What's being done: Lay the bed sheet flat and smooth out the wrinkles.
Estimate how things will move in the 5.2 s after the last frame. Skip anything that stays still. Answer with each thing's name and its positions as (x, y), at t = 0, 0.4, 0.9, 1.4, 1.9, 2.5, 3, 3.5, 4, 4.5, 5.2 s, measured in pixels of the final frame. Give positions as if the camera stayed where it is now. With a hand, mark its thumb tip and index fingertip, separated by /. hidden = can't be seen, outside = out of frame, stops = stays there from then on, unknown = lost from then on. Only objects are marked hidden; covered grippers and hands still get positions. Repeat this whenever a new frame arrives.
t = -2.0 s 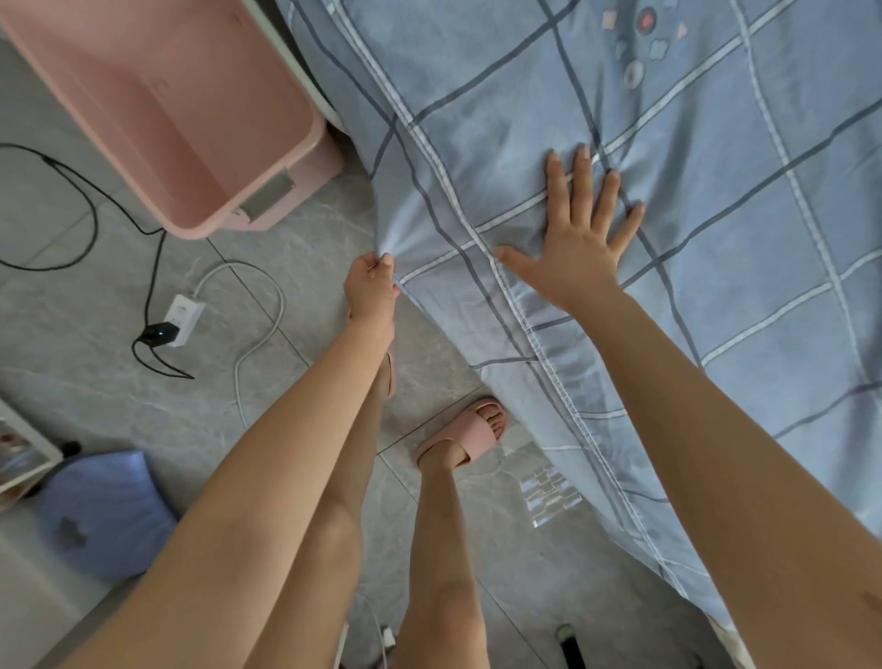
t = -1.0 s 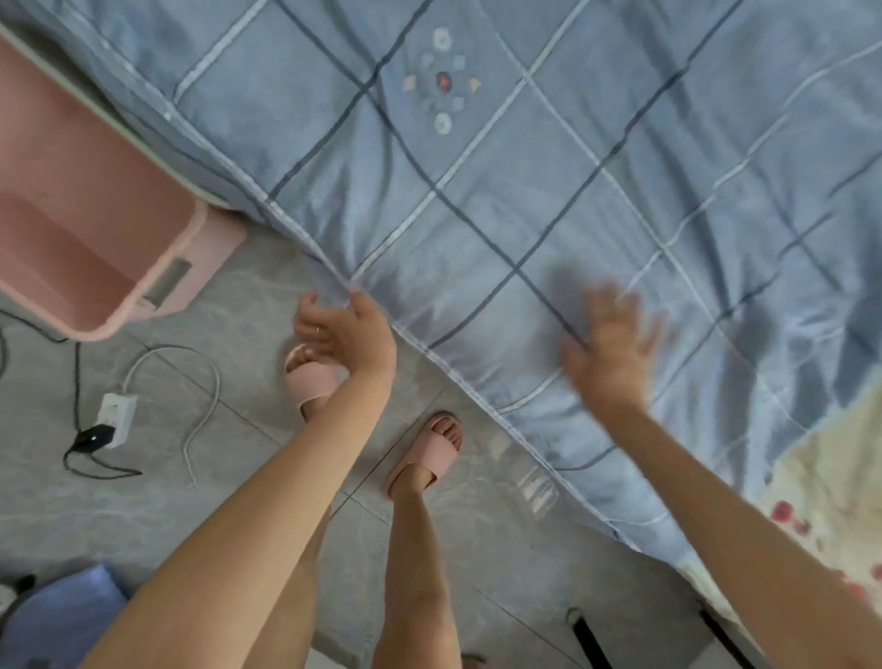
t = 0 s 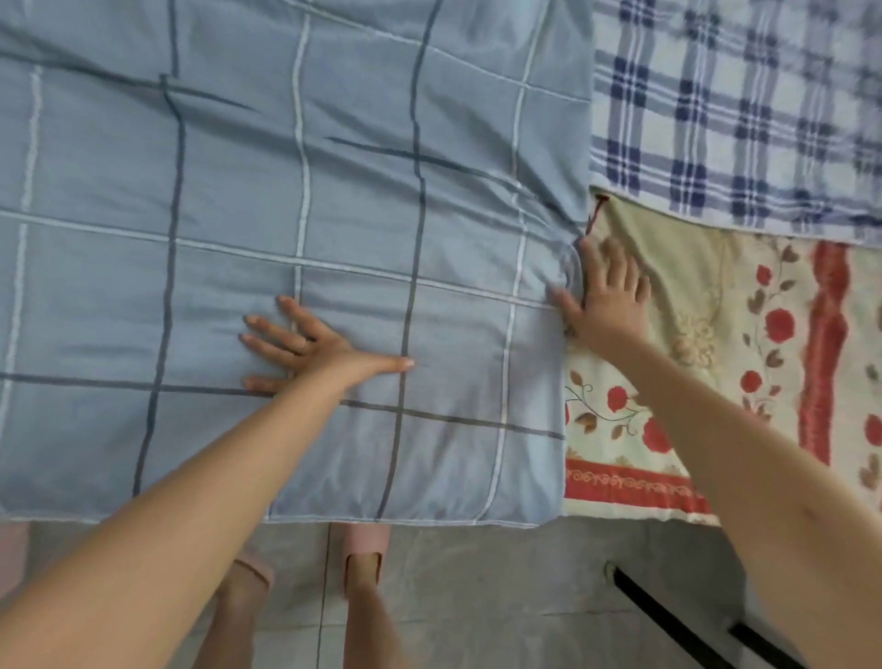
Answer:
blue grid-patterned bed sheet: (296, 234) (334, 196) (345, 177) (341, 217) (359, 253) (432, 322) (450, 322) (445, 338) (436, 304) (433, 267) (371, 189)
left hand: (422, 372)/(280, 298) (437, 365)/(292, 296) (436, 359)/(291, 290) (430, 360)/(292, 292) (424, 375)/(410, 311) (566, 368)/(571, 368) (601, 388)/(606, 372) (586, 419)/(592, 405) (625, 359)/(624, 337) (419, 411)/(445, 365) (470, 193)/(487, 113)
right hand: (558, 281)/(590, 242) (600, 148)/(592, 145) (630, 165)/(639, 176) (556, 438)/(571, 446) (539, 513)/(556, 521) (551, 544)/(559, 555) (551, 533)/(552, 534) (544, 531)/(542, 547) (543, 537)/(544, 527) (581, 377)/(613, 346) (587, 213)/(622, 181)

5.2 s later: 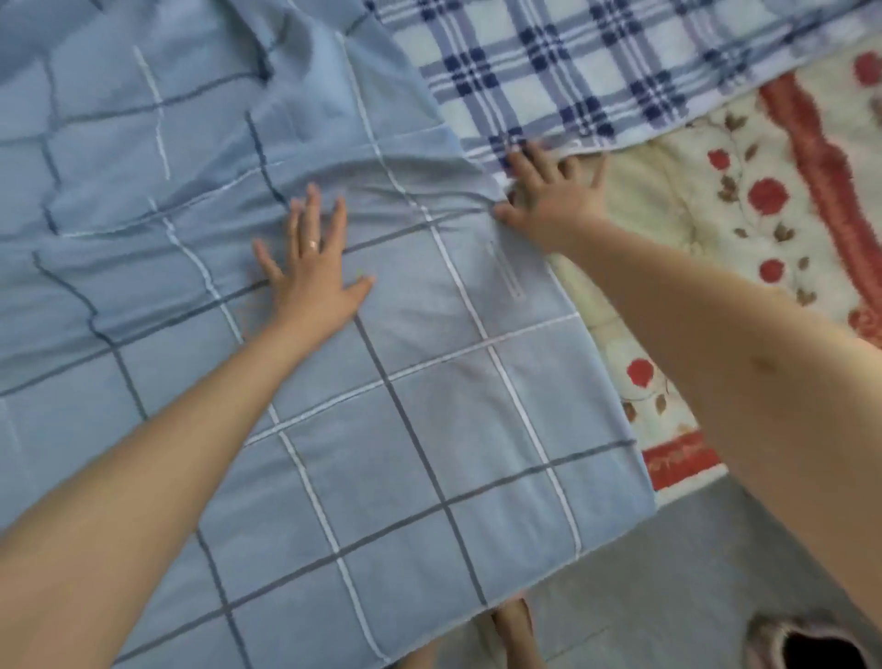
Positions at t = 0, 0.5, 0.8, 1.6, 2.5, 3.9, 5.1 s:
blue grid-patterned bed sheet: (289, 331) (232, 324) (242, 308) (212, 273) (188, 300) (221, 267) (231, 301)
left hand: (374, 274)/(341, 198) (412, 343)/(254, 347) (420, 340)/(255, 347) (414, 331)/(250, 344) (404, 341)/(247, 354) (412, 333)/(245, 343) (415, 338)/(253, 342)
right hand: (493, 213)/(508, 159) (382, 128)/(438, 148) (401, 78)/(422, 73) (335, 246)/(287, 239) (333, 50)/outside (384, 50)/(405, 73) (446, 65)/(444, 37)

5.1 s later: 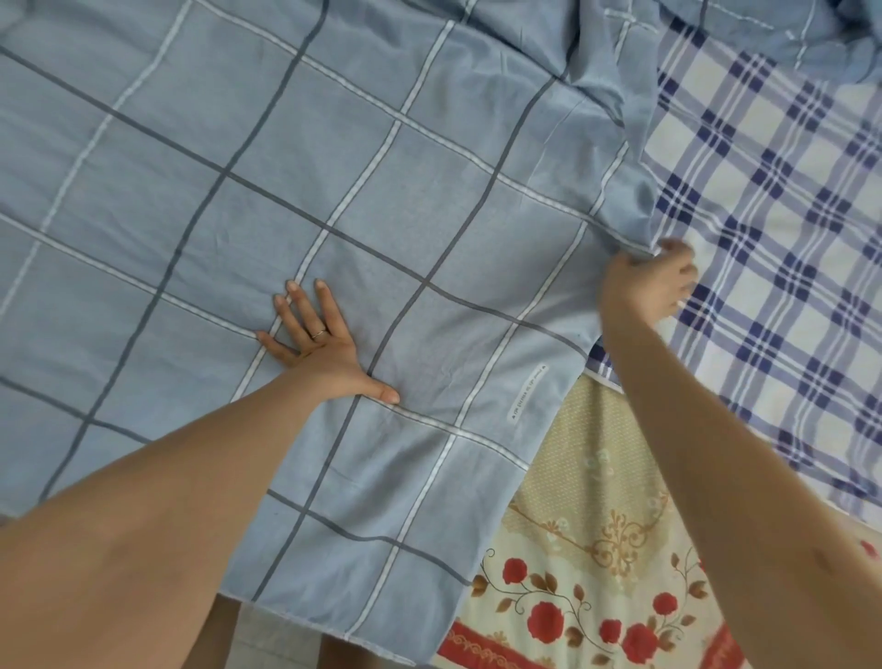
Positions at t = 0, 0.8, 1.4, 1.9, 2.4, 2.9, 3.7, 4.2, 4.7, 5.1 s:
blue grid-patterned bed sheet: (331, 241) (310, 219) (324, 265) (323, 361) (329, 371) (224, 309) outside outside outside outside
left hand: (411, 405)/(312, 280) (407, 399)/(310, 274) (402, 398)/(312, 278) (476, 556)/(489, 497) (341, 587)/(374, 568) (221, 651)/(272, 607) outside outside outside outside
right hand: (632, 267)/(652, 247) (392, 253)/(374, 207) (409, 349)/(422, 300) (569, 485)/(592, 466) (496, 534)/(524, 487) (260, 444)/(264, 382) outside outside outside outside

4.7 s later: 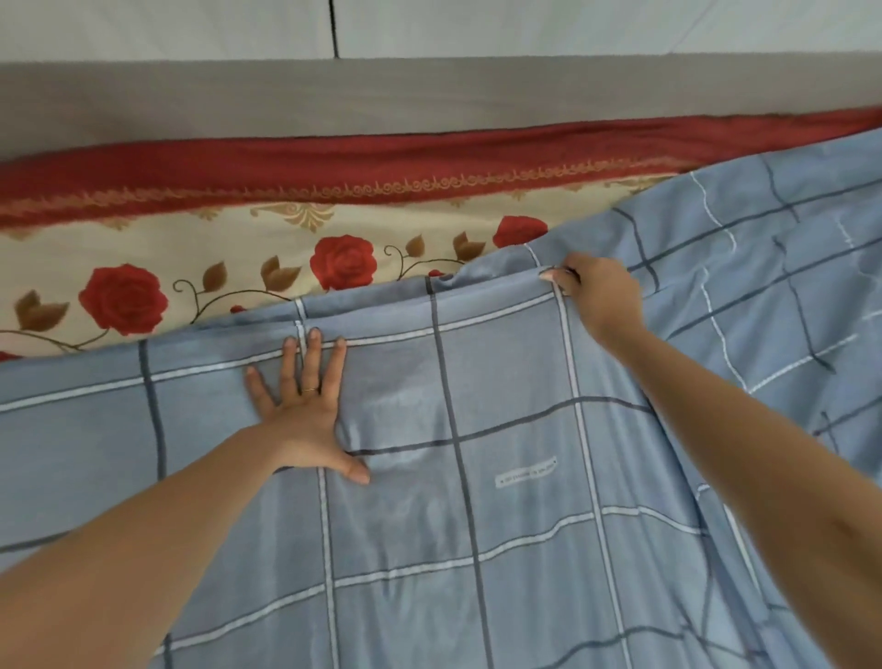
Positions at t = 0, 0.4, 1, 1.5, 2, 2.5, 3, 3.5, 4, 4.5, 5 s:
blue grid-patterned bed sheet: (510, 441) (476, 434) (408, 444) (408, 437) (413, 423) (434, 422) (467, 412) (467, 414) (467, 413) (472, 401) (451, 399)
left hand: (374, 487)/(337, 337) (389, 449)/(338, 333) (325, 324)/(305, 308) (319, 302)/(312, 304) (311, 285)/(311, 289) (309, 288)/(311, 294) (312, 290)/(315, 287) (313, 286)/(314, 286) (311, 286)/(311, 290) (311, 287)/(313, 289) (312, 285)/(319, 277)
right hand: (548, 260)/(569, 275) (509, 258)/(506, 241) (489, 285)/(477, 263) (494, 262)/(498, 264) (496, 277)/(489, 244) (511, 255)/(523, 257) (599, 224)/(586, 224) (530, 281)/(538, 257) (575, 227)/(575, 229) (550, 222)/(562, 231) (351, 348)/(359, 294)

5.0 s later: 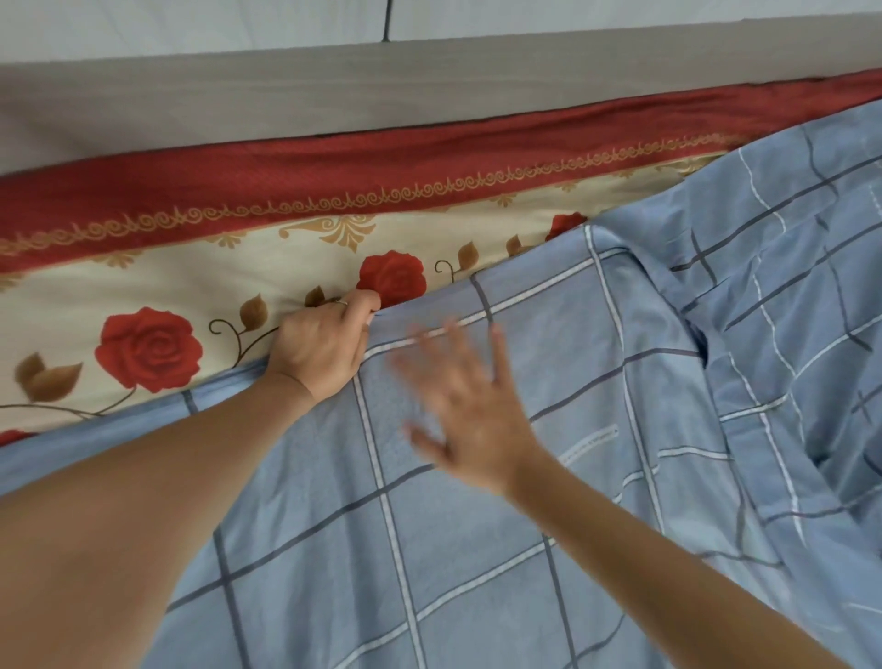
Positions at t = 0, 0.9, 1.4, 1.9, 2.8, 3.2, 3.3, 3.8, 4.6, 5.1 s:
blue grid-patterned bed sheet: (537, 441) (448, 560) (422, 570) (393, 551) (405, 557) (383, 561) (383, 588) (493, 667) outside outside
left hand: (360, 315)/(366, 305) (247, 483)/(277, 447) (222, 400)/(209, 374) (199, 397)/(207, 384) (188, 369)/(186, 362) (186, 498)/(179, 407) (190, 486)/(180, 398) outside outside outside/(722, 559)
right hand: (422, 392)/(425, 329) (379, 592)/(409, 521) (350, 495)/(382, 433) (318, 353)/(327, 329) (312, 327)/(324, 319) (283, 345)/(326, 299) (251, 399)/(288, 332) outside outside outside/(825, 667)

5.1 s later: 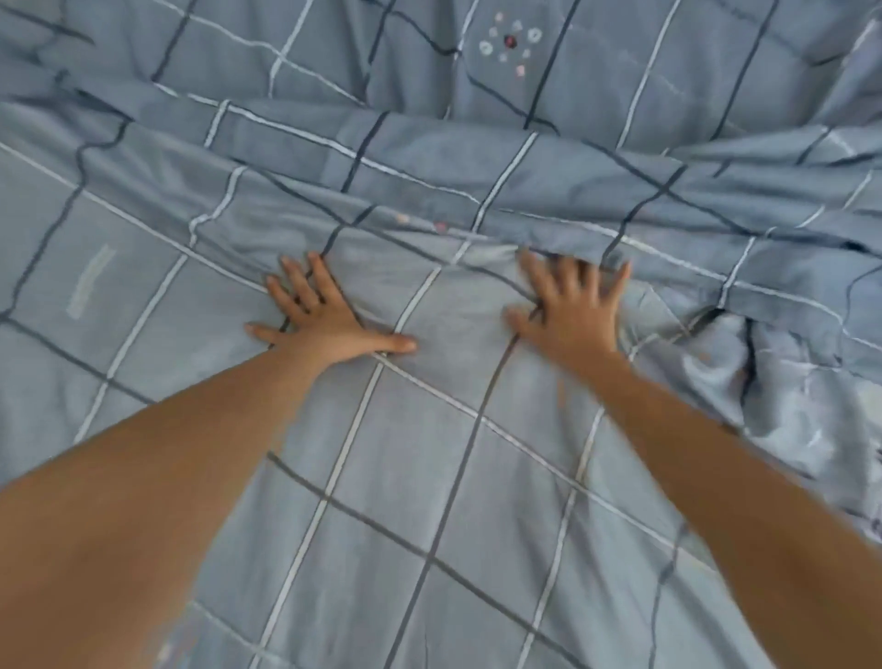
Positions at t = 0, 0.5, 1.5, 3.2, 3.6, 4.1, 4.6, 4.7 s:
blue grid-patterned bed sheet: (448, 310) (449, 237) (492, 165) (501, 150) (492, 154) (502, 143) (493, 148) (492, 150)
left hand: (423, 350)/(310, 253) (424, 346)/(312, 250) (465, 204)/(372, 101) (453, 208)/(382, 134) (452, 208)/(373, 137) (459, 204)/(382, 136) (456, 185)/(372, 109) (454, 188)/(370, 109)
right hand: (511, 300)/(541, 256) (558, 207)/(573, 216) (563, 209)/(573, 229) (762, 82)/(778, 93) (770, 99)/(787, 95) (656, 96)/(668, 102) (705, 86)/(703, 90) (699, 82)/(699, 88)

